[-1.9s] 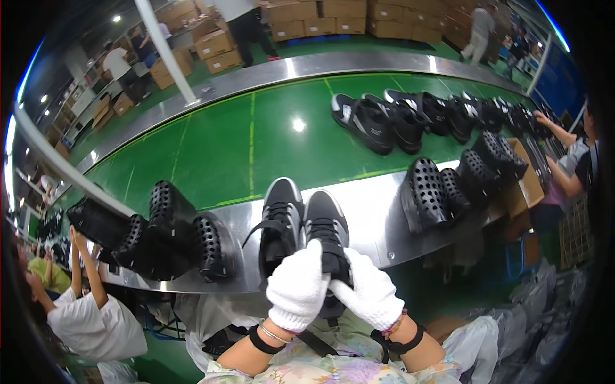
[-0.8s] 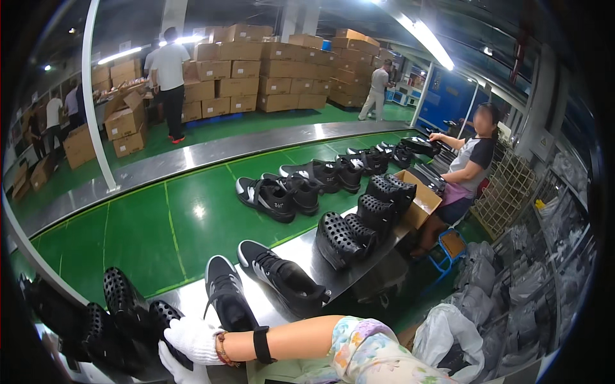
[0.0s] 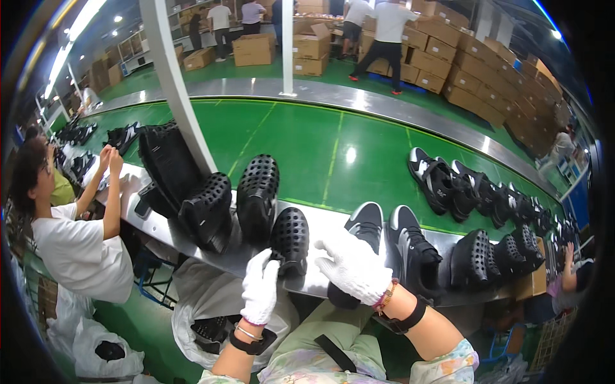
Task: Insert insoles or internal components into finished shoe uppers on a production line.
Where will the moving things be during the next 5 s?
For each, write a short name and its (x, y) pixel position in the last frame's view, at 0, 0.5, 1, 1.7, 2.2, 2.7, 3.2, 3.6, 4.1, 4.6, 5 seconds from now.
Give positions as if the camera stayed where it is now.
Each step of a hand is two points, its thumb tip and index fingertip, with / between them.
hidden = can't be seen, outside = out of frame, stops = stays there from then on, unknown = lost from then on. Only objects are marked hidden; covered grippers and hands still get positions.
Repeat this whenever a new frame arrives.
black and grey strap sneaker (left foot): (360, 240) (360, 240) (360, 240) (369, 257) (374, 253) (387, 258) (379, 251) (379, 266) (377, 260) (377, 274) (378, 274)
black perforated plastic shoe insert: (290, 240) (290, 243) (303, 266) (425, 297) (418, 309) (391, 290) hidden hidden hidden hidden hidden
left hand: (275, 265)/(270, 252) (268, 268)/(264, 255) (292, 283)/(290, 260) (362, 275)/(364, 243) (381, 267)/(381, 255) (392, 268)/(393, 259) (387, 286)/(387, 280) (385, 291)/(387, 268) (382, 293)/(397, 277) (353, 288)/(351, 269) (354, 297)/(359, 278)
right hand: (318, 261)/(319, 247) (305, 280)/(307, 264) (306, 313)/(328, 266) (426, 315)/(431, 294) (432, 312)/(432, 295) (386, 288)/(399, 275) (387, 278)/(396, 252) (407, 278)/(406, 264) (398, 272)/(396, 263) stops

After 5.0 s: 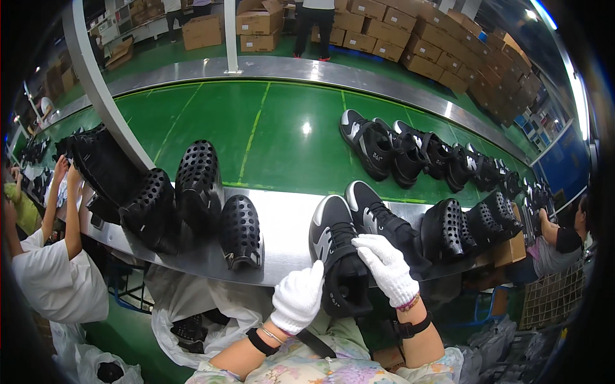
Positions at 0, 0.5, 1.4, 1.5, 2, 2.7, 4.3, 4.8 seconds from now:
black and grey strap sneaker (left foot): (339, 255) (346, 248) (342, 226) (330, 226) (291, 140) (265, 139) stops
black and grey strap sneaker (right foot): (386, 224) (386, 224) (377, 209) (362, 201) (318, 127) (296, 132) stops
black and grey strap sneaker (left foot): (366, 144) (366, 144) (366, 144) (366, 144) (366, 144) (341, 142) (326, 220) (325, 211)
black and grey strap sneaker (right foot): (403, 155) (403, 155) (403, 155) (403, 155) (403, 155) (373, 137) (393, 238) (393, 238)
black perforated plastic shoe insert: (445, 229) (445, 229) (445, 229) (445, 229) (445, 229) (445, 229) (462, 226) (343, 269)
left hand: (317, 282)/(319, 262) (331, 278)/(317, 249) (348, 250)/(332, 230) (324, 262)/(310, 245) (311, 273)/(308, 261) (310, 277)/(308, 266) (355, 282)/(356, 258) (341, 259)/(345, 236)
right hand: (361, 253)/(357, 243) (354, 268)/(355, 253) (362, 288)/(368, 258) (349, 272)/(355, 250) (304, 170)/(309, 156) (357, 162)/(362, 141) (456, 266)/(463, 254) (362, 327)/(377, 284)

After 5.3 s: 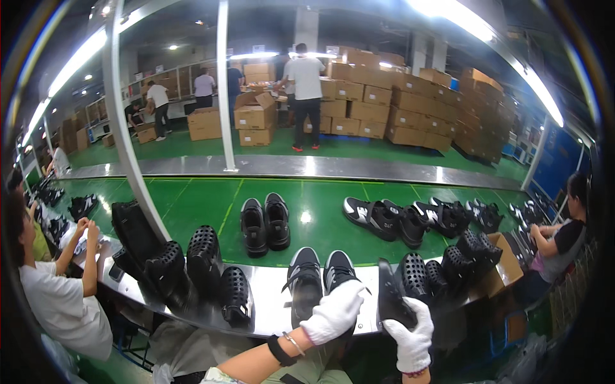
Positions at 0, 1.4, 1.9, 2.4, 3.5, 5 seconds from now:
black and grey strap sneaker (right foot): (340, 276) (340, 287) (338, 284) (333, 303) (339, 302) (341, 281)
left hand: (360, 302)/(359, 292) (348, 296)/(346, 296) (354, 303)/(352, 302) (322, 309)/(329, 300) (327, 311)/(322, 305) (221, 318)/(212, 303)
right hand: (386, 325)/(403, 300) (353, 323)/(373, 299) (351, 305)/(357, 296) (346, 321)/(347, 318) (327, 333)/(346, 312) (250, 318)/(251, 304)

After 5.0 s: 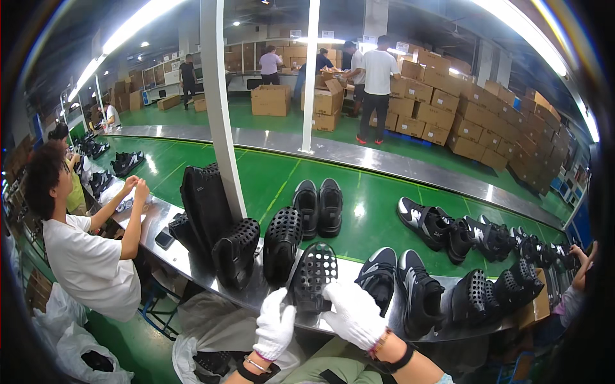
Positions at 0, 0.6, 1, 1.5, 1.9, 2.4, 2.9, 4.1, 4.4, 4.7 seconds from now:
black and grey strap sneaker (left foot): (377, 278) (377, 278) (375, 293) (376, 293) (374, 297) (371, 298) (376, 298) (381, 306) (382, 304) (391, 285)
black and grey strap sneaker (right foot): (420, 293) (420, 293) (420, 293) (420, 293) (420, 293) (420, 293) (420, 293) (420, 293) (425, 289) (421, 280)
black perforated plastic shoe insert: (314, 277) (365, 300) (433, 310) (432, 313) (410, 335) (390, 311) hidden hidden hidden hidden
left hand: (289, 308)/(283, 291) (356, 309)/(358, 296) (382, 319)/(376, 308) (384, 303)/(386, 290) (391, 307)/(388, 297) (387, 300)/(387, 292) (388, 312)/(393, 300) (362, 320)/(359, 317) (366, 321)/(354, 309) (388, 304)/(372, 287)
right hand: (326, 314)/(331, 299) (363, 338)/(386, 301) (435, 333)/(444, 311) (435, 336)/(440, 317) (420, 341)/(430, 320) (384, 316)/(403, 300) (390, 308)/(396, 300) (400, 301)/(396, 294) (436, 314)/(444, 301) (394, 345)/(404, 315)

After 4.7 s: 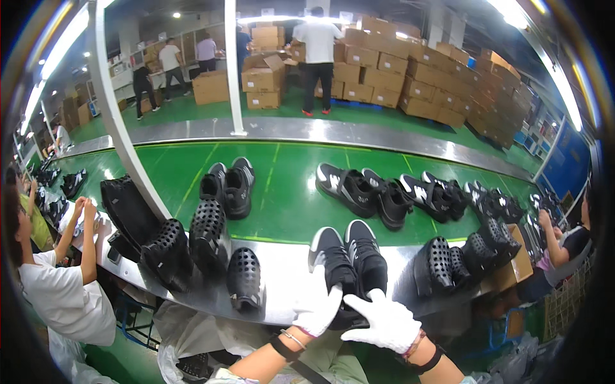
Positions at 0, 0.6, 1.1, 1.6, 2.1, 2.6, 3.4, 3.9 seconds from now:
black and grey strap sneaker (left foot): (333, 269) (296, 208) (275, 197) stops
black and grey strap sneaker (right foot): (366, 261) (322, 192) (299, 188) stops
black and grey strap sneaker (left foot): (347, 189) (347, 189) (347, 189) (340, 186) (333, 255) (329, 281) (329, 268) (329, 268)
black and grey strap sneaker (right foot): (387, 199) (387, 199) (381, 198) (368, 180) (370, 248) (382, 282) (375, 281) (378, 273)
black perforated plastic shoe insert: (434, 266) (434, 266) (434, 266) (434, 266) (434, 266) (434, 266) (439, 269) (347, 310)
left hand: (338, 288)/(318, 270) (310, 304)/(307, 295) (314, 310)/(310, 300) (315, 308)/(312, 299) (326, 291)/(310, 279) (321, 303)/(309, 278) (375, 331)/(377, 313) (346, 302)/(355, 276)
right hand: (347, 335)/(355, 301) (306, 235)/(311, 222) (391, 209)/(400, 194) (351, 203)/(358, 193) (348, 289)/(360, 282) (366, 329)/(375, 312) (449, 290)/(447, 281) (372, 354)/(378, 335)

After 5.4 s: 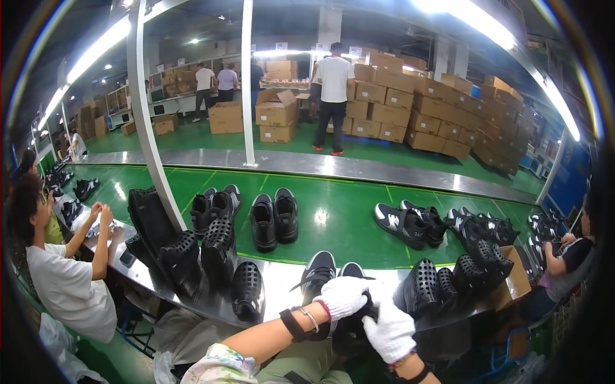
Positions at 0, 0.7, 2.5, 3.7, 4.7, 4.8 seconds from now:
black and grey strap sneaker (left foot): (317, 280) (317, 280) (318, 278) (300, 282) (320, 300) (317, 301)
black and grey strap sneaker (right foot): (354, 302) (352, 290) (353, 295) (360, 285) stops
black perforated plastic shoe insert: (248, 290) (248, 290) (248, 290) (234, 288) (374, 330) (370, 332)
left hand: (364, 297)/(362, 294) (369, 304)/(368, 301) (329, 310)/(332, 298) (225, 294)/(230, 285) (335, 305)/(330, 295) (337, 305)/(331, 297)
right hand: (366, 319)/(378, 307) (359, 304)/(367, 297) (367, 305)/(370, 294) (252, 334)/(262, 301) (389, 334)/(393, 322) (385, 335)/(391, 322)

